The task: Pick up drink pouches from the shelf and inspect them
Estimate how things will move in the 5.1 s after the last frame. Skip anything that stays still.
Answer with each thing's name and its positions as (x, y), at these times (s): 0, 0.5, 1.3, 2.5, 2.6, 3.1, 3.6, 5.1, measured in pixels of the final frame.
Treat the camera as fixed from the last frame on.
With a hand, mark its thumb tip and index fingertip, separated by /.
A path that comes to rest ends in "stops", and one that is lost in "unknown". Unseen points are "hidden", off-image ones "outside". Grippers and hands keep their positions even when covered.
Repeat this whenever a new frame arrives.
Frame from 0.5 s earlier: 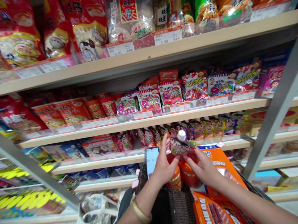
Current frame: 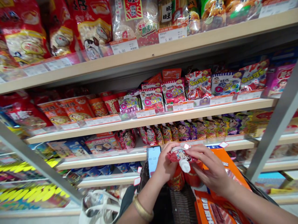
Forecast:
pink cartoon drink pouch: (181, 157) (181, 157) (181, 158) (138, 140) (138, 141) (140, 139) hidden (142, 138)
pink drink pouch with cartoon face: (127, 139) (127, 139) (127, 139) (127, 139) (127, 139) (127, 139) (129, 140) (182, 137)
left hand: (181, 155)/(181, 147) (180, 155)/(180, 149) (178, 154)/(178, 148) (138, 144)/(137, 141) (137, 145)/(137, 141) (140, 147)/(142, 148) (123, 143)/(121, 137) (187, 147)/(182, 138)
right hand: (193, 160)/(185, 153) (195, 168)/(187, 175) (192, 161)/(185, 155) (144, 137)/(144, 140) (144, 139)/(145, 142) (141, 143)/(140, 145) (134, 143)/(132, 137) (185, 136)/(190, 136)

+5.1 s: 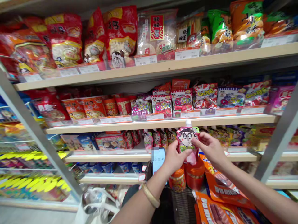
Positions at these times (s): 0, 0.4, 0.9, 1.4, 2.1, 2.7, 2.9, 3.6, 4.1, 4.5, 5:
left hand: (192, 152)/(188, 143) (191, 149)/(185, 143) (193, 164)/(187, 146) (193, 163)/(186, 148) (193, 160)/(186, 145) (191, 157)/(187, 142) (185, 152)/(184, 143) (179, 147)/(181, 143) (179, 148)/(182, 144) (180, 148)/(182, 144) (174, 145)/(180, 143)
right hand: (192, 141)/(196, 141) (188, 157)/(189, 145) (190, 156)/(190, 146) (191, 156)/(191, 146) (192, 155)/(194, 148) (191, 160)/(192, 147) (188, 169)/(182, 157) (191, 164)/(184, 150) (191, 164)/(185, 151) (191, 164)/(185, 152) (192, 163)/(187, 151)

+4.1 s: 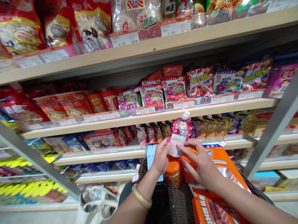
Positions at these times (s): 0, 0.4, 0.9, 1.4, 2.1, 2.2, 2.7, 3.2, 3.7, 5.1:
pink drink pouch with cartoon face: (179, 135) (180, 135) (179, 137) (190, 144) (185, 150) (185, 150) (185, 151) (182, 149) (137, 146) (134, 141)
left hand: (172, 143)/(176, 137) (173, 143)/(176, 137) (166, 140)/(173, 137) (184, 153)/(178, 134) (185, 152)/(181, 147) (185, 151)/(181, 147) unknown
right hand: (185, 159)/(178, 146) (185, 159)/(178, 146) (186, 158)/(181, 145) (188, 154)/(181, 150) (197, 160)/(200, 153) (197, 160)/(198, 156) (197, 161)/(196, 159) (191, 153)/(185, 146) (144, 153)/(136, 146) (130, 142)/(132, 139)

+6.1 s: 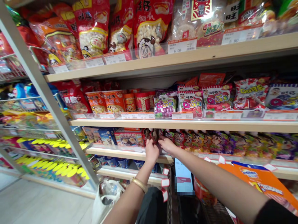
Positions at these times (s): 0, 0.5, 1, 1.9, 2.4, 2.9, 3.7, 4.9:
red drink pouch with grinning face: (155, 137) (162, 141) (228, 150) (224, 150) (224, 150) (224, 150) (227, 149) (212, 151)
left hand: (153, 144)/(154, 139) (153, 154)/(158, 147) (223, 163)/(214, 143) (238, 178)/(222, 155) (236, 177)/(222, 155) (236, 177)/(224, 156) (227, 169)/(215, 152) (209, 152)/(215, 158)

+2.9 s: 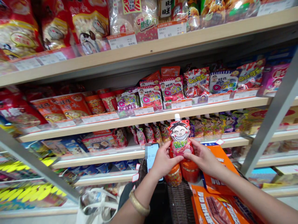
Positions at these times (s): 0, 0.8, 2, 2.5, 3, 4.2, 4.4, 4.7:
red drink pouch with grinning face: (179, 137) (182, 135) (169, 140) (170, 140) (171, 140) (174, 140) (177, 139) (175, 148)
left hand: (186, 158)/(180, 142) (181, 153)/(175, 141) (165, 142)/(174, 146) (165, 143)/(176, 144) (165, 143)/(176, 144) (171, 146)/(174, 138) (179, 150)/(173, 134) (182, 155)/(176, 139)
right hand: (183, 154)/(180, 144) (184, 151)/(184, 142) (182, 164)/(173, 154) (182, 164)/(173, 152) (182, 163)/(173, 150) (183, 161)/(179, 145) (183, 159)/(181, 143) (187, 157)/(179, 148)

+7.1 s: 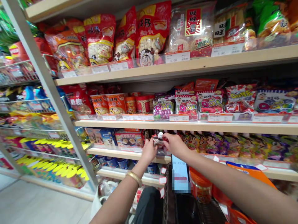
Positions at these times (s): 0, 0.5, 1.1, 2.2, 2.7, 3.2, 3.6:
red drink pouch with grinning face: (147, 136) (147, 136) (145, 137) (178, 152) (219, 148) (216, 148) (216, 148)
left hand: (155, 146)/(155, 140) (157, 146)/(156, 148) (147, 142)/(149, 142) (173, 144)/(177, 143) (217, 145)/(200, 131) (224, 163)/(217, 155) (226, 167)/(216, 155)
right hand: (163, 142)/(161, 139) (165, 144)/(162, 142) (156, 147)/(153, 142) (183, 168)/(176, 152) (222, 165)/(214, 157) (222, 163)/(215, 155) (221, 170)/(217, 155)

